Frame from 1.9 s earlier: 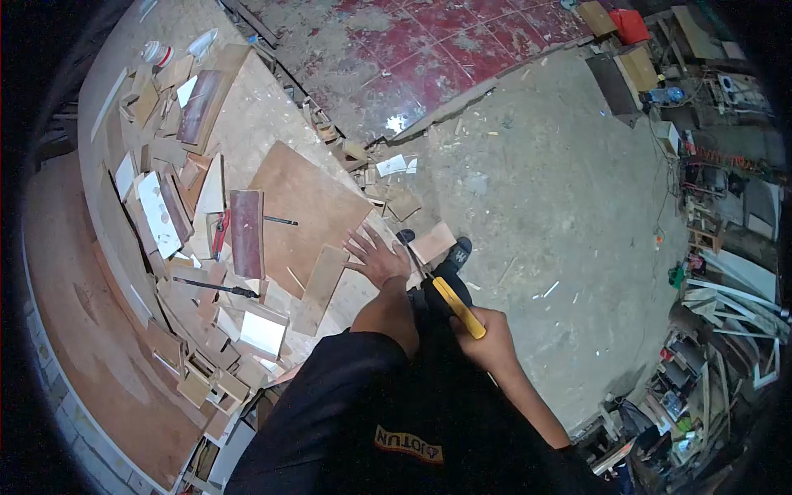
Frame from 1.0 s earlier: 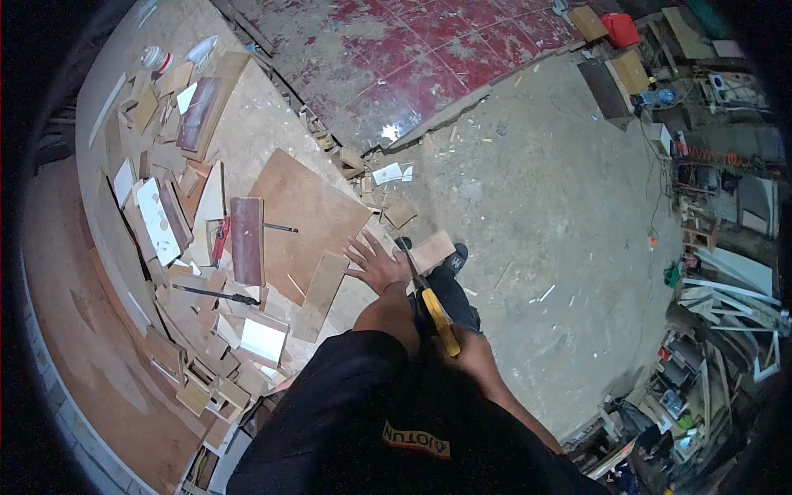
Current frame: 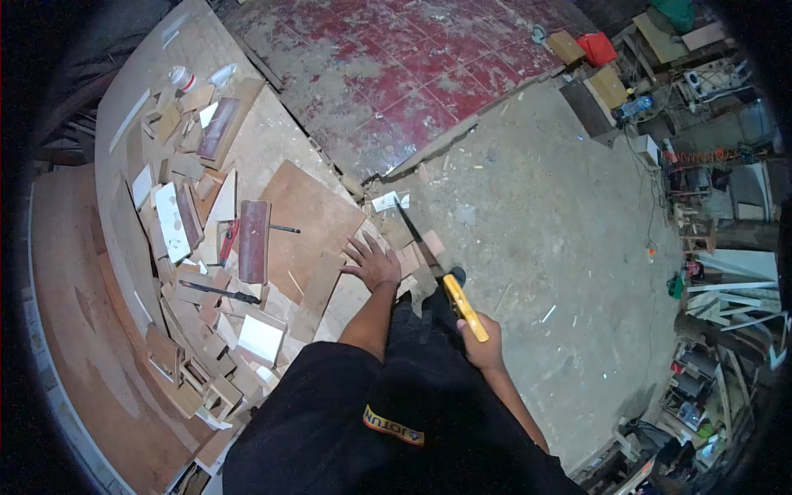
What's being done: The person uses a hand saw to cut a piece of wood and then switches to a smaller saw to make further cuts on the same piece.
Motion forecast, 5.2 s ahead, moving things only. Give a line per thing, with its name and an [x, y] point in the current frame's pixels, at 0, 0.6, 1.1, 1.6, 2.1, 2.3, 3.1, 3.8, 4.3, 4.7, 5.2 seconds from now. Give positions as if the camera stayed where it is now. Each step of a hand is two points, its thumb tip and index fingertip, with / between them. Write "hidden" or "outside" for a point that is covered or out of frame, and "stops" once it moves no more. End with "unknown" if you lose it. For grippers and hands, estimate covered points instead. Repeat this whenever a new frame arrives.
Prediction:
hand saw with yellow handle: [441, 271] [499, 259] [487, 256] [475, 271] [475, 272] [466, 274] [420, 281] [405, 266] [407, 264] [406, 268] [405, 276]
small rectangular wood piece: [415, 254] [403, 251] [398, 272] [399, 271] [394, 262] [391, 247] [384, 245] [366, 211] [368, 212] stops
left hand: [389, 250]/[362, 233] [394, 274]/[383, 248] [382, 288]/[375, 274] [386, 290]/[375, 264] [381, 276]/[374, 258] [377, 261]/[369, 243] [368, 260]/[364, 254] [351, 230]/[344, 223] [353, 233]/[343, 227] [348, 233]/[344, 228] [347, 233]/[346, 229]
right hand: [458, 321]/[460, 323] [503, 305]/[502, 312] [496, 297]/[496, 304] [484, 312]/[484, 316] [480, 318]/[482, 322] [470, 323]/[476, 325] [443, 328]/[452, 331] [435, 318]/[439, 319] [436, 320]/[440, 316] [435, 323]/[439, 321] [432, 328]/[436, 329]

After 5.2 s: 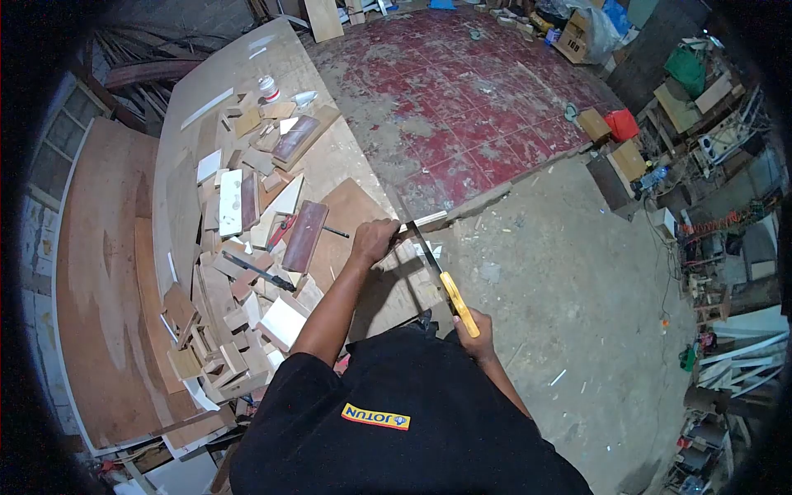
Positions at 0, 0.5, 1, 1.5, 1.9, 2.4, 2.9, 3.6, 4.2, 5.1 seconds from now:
hand saw with yellow handle: [438, 269] [444, 261] [442, 255] [428, 235] [399, 201] [328, 208] [311, 218] [335, 213] [356, 222] [390, 233]
small rectangular wood piece: [415, 224] [420, 217] [417, 203] [402, 174] [362, 150] [323, 154] [327, 174] [343, 193] [353, 191] [352, 213]
left hand: [395, 233]/[395, 230] [403, 230]/[398, 224] [400, 217]/[392, 209] [380, 193]/[374, 178] [344, 173]/[331, 164] [305, 166]/[299, 155] [305, 188]/[299, 173] [328, 200]/[320, 190] [338, 208]/[326, 195] [347, 220]/[335, 215]
right hand: [454, 317]/[457, 321] [463, 314]/[465, 315] [461, 312]/[463, 311] [440, 296]/[446, 291] [426, 258]/[437, 261] [345, 294]/[342, 258] [324, 302]/[318, 264] [340, 279]/[338, 250] [374, 300]/[370, 275] [443, 242]/[439, 257]

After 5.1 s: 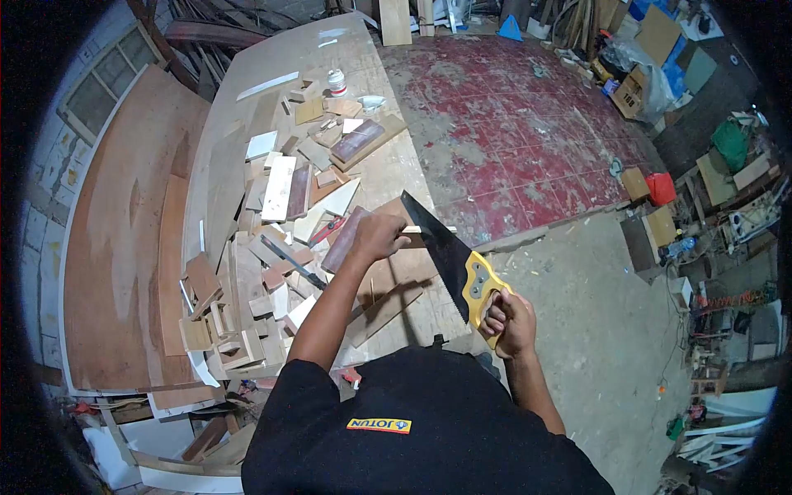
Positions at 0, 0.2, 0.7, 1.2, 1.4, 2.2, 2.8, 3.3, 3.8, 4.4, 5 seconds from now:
hand saw with yellow handle: [458, 269] [460, 276] [484, 299] [481, 309] [479, 306] [480, 295] [481, 303] [481, 294] [483, 306] [488, 309] [493, 313]
small rectangular wood piece: [415, 235] [414, 249] [466, 291] [470, 304] stops
left hand: [408, 241]/[397, 233] [409, 255]/[401, 245] [459, 294]/[454, 292] [460, 308]/[453, 293] [462, 316]/[456, 282] [457, 303]/[450, 276] stops
right hand: [506, 288]/[498, 301] [505, 291]/[498, 303] [491, 331]/[493, 333] [481, 337]/[485, 342] [477, 331]/[480, 340] [484, 319]/[489, 330] [483, 324]/[486, 331] [484, 317]/[488, 326] [484, 335]/[489, 340] [489, 330]/[495, 340] [494, 332]/[498, 340]

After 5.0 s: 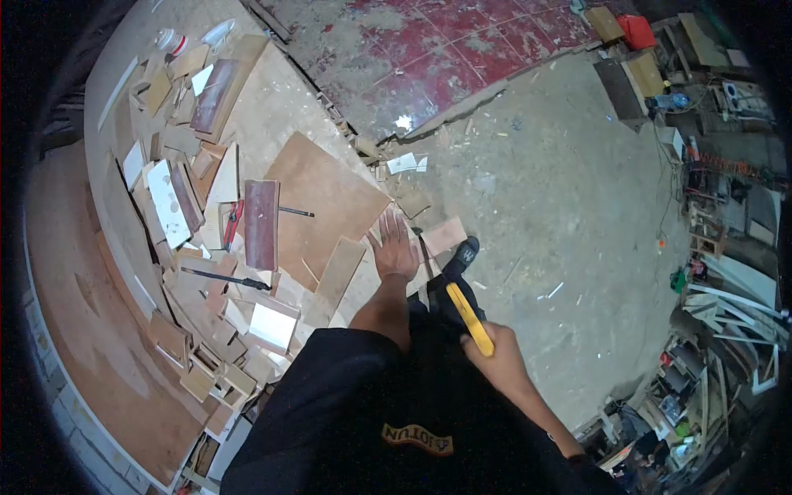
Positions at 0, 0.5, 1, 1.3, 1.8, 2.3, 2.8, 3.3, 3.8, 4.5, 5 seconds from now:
hand saw with yellow handle: [454, 293] [453, 290] [450, 293] [443, 279] [455, 286] [439, 266] [463, 295] [452, 285] [445, 265] [436, 278] [429, 262]
right hand: [460, 326]/[469, 331] [456, 330]/[462, 332] [463, 330]/[473, 333] [458, 311]/[468, 315] [476, 325]/[484, 327] [456, 298]/[466, 306] [485, 333]/[495, 341] [473, 314]/[482, 319] [461, 286]/[477, 292] [461, 310]/[471, 315] [455, 283]/[463, 290]

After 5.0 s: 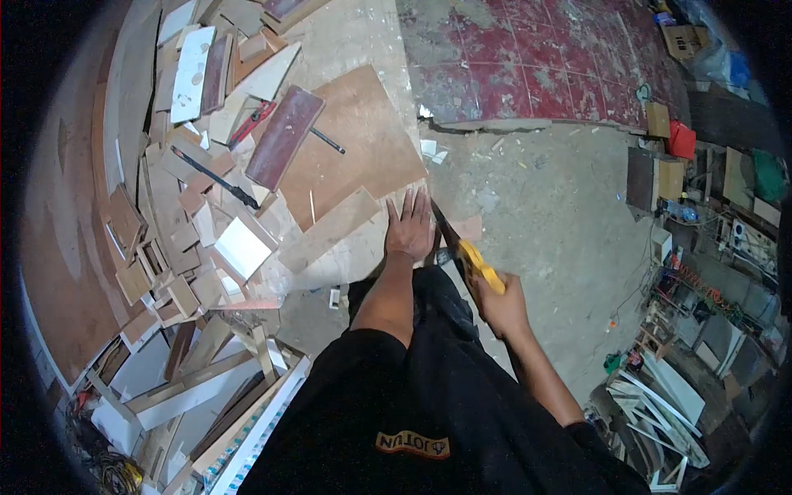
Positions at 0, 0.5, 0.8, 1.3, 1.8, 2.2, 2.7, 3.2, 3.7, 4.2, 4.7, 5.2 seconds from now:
hand saw with yellow handle: [465, 250] [471, 262] [473, 266] [464, 260] [460, 264] [460, 264] [460, 264] [453, 247] [450, 252] [455, 211] [439, 175] [448, 271]
right hand: [476, 280]/[477, 289] [476, 301]/[494, 287] [475, 303]/[502, 277] [459, 286]/[534, 250] [473, 296]/[558, 259] [515, 290]/[591, 256] [496, 283]/[555, 258] [455, 266]/[473, 259] [444, 270]/[451, 277] [444, 207]/[450, 222] [430, 164]/[438, 185] [442, 309]/[449, 310]

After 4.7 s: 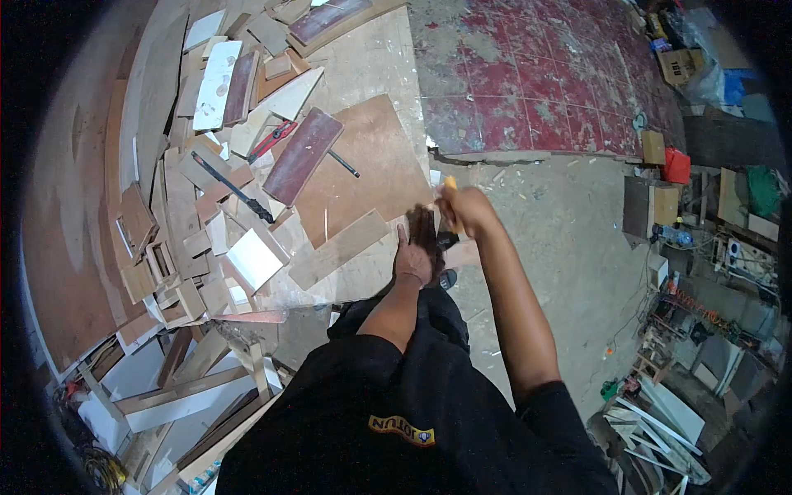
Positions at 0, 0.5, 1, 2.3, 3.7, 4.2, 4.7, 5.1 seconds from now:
hand saw with yellow handle: [447, 200] [451, 292] [465, 276] [470, 271] [473, 264] [473, 262] [464, 256] [451, 200]
right hand: [439, 190]/[445, 210] [445, 328]/[452, 329] [464, 311]/[468, 314] [467, 303]/[493, 289] [477, 273]/[547, 233] [454, 269]/[539, 230] [463, 274]/[479, 259] [452, 201]/[459, 189]

